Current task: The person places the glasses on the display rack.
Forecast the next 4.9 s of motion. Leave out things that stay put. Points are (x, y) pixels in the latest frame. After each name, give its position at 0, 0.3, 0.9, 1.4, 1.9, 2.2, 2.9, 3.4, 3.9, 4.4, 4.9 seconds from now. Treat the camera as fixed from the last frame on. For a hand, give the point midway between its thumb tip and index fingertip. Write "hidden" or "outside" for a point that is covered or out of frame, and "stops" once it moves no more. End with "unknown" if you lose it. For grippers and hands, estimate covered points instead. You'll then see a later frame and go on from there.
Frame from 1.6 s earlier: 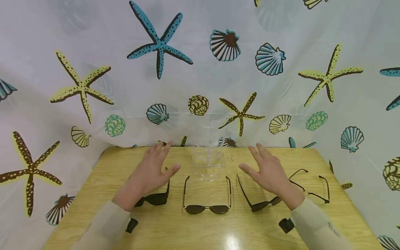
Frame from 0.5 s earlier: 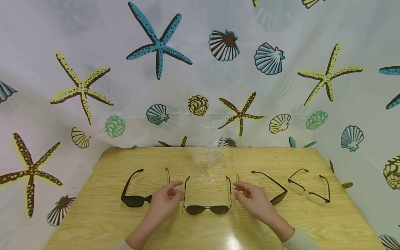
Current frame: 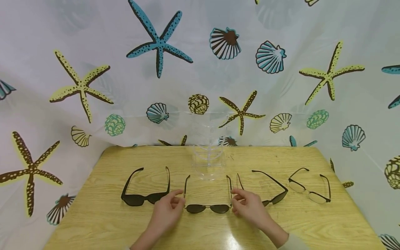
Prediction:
thin metal-framed aviator sunglasses: (208, 206) (208, 206) (208, 206) (210, 203) (210, 196) (210, 189) (210, 179) (210, 173) (210, 169) (210, 165) (210, 162)
left hand: (177, 187) (178, 190) (179, 192) (180, 189) (181, 183) (181, 177) (181, 167) (181, 162) (181, 159) (182, 156) (181, 154)
right hand: (217, 188) (215, 192) (214, 192) (216, 188) (216, 181) (216, 176) (215, 166) (215, 162) (215, 158) (215, 155) (215, 153)

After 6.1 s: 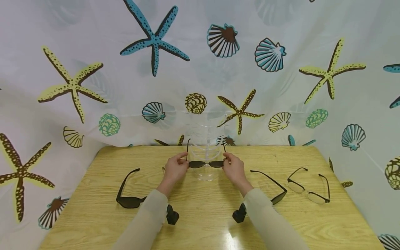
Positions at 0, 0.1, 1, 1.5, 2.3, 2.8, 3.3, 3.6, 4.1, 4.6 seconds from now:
left hand: (179, 154) (179, 154) (179, 155) (179, 154) (179, 153) (180, 153) (179, 153) (175, 154) (147, 161) (118, 169)
right hand: (212, 153) (212, 153) (212, 154) (212, 153) (211, 153) (212, 153) (211, 153) (212, 153) (200, 161) (180, 170)

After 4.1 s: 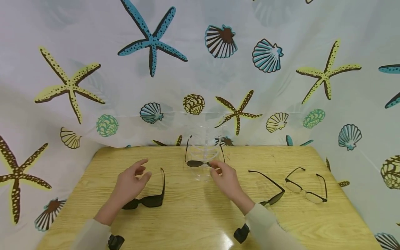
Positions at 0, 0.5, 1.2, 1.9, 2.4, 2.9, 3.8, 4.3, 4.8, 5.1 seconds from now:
thick-framed black sunglasses: (139, 201) (139, 201) (139, 201) (146, 201) (151, 197) (162, 192) (186, 186) (199, 180) (204, 170) (205, 165)
left hand: (145, 162) (116, 170) (114, 180) (121, 182) (126, 178) (135, 170) (157, 163) (167, 158) (172, 151) (173, 148)
right hand: (198, 161) (178, 171) (159, 184) (158, 184) (163, 177) (175, 171) (198, 168) (208, 163) (212, 154) (212, 150)

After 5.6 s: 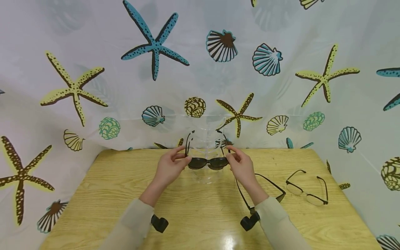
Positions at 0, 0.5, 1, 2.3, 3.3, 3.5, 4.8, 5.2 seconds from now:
left hand: (179, 148) (179, 146) (182, 144) (181, 144) (181, 143) (181, 143) (198, 174) (215, 186)
right hand: (213, 147) (211, 144) (212, 143) (210, 142) (210, 143) (210, 143) (232, 158) (246, 164)

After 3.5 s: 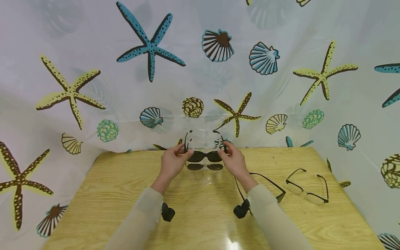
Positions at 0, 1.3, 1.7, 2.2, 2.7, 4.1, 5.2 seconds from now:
black sunglasses with slim arms: (277, 198) (277, 198) (277, 198) (277, 198) (277, 198) (264, 204) (245, 200)
left hand: (179, 144) (197, 175) (214, 187) (226, 193) (232, 195) (231, 195) (215, 188)
right hand: (209, 143) (230, 158) (245, 164) (262, 173) (264, 178) (259, 183) (248, 179)

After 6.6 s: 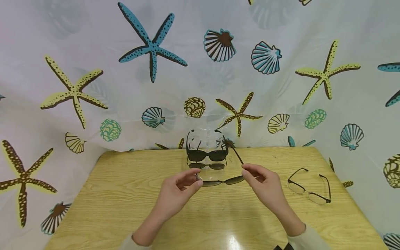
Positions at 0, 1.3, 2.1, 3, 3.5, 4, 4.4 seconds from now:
black sunglasses with slim arms: (223, 182) (209, 153) (209, 147) (208, 144) stops
left hand: (192, 171) (182, 148) (181, 139) stops
right hand: (228, 165) (215, 147) (212, 138) (211, 134) stops

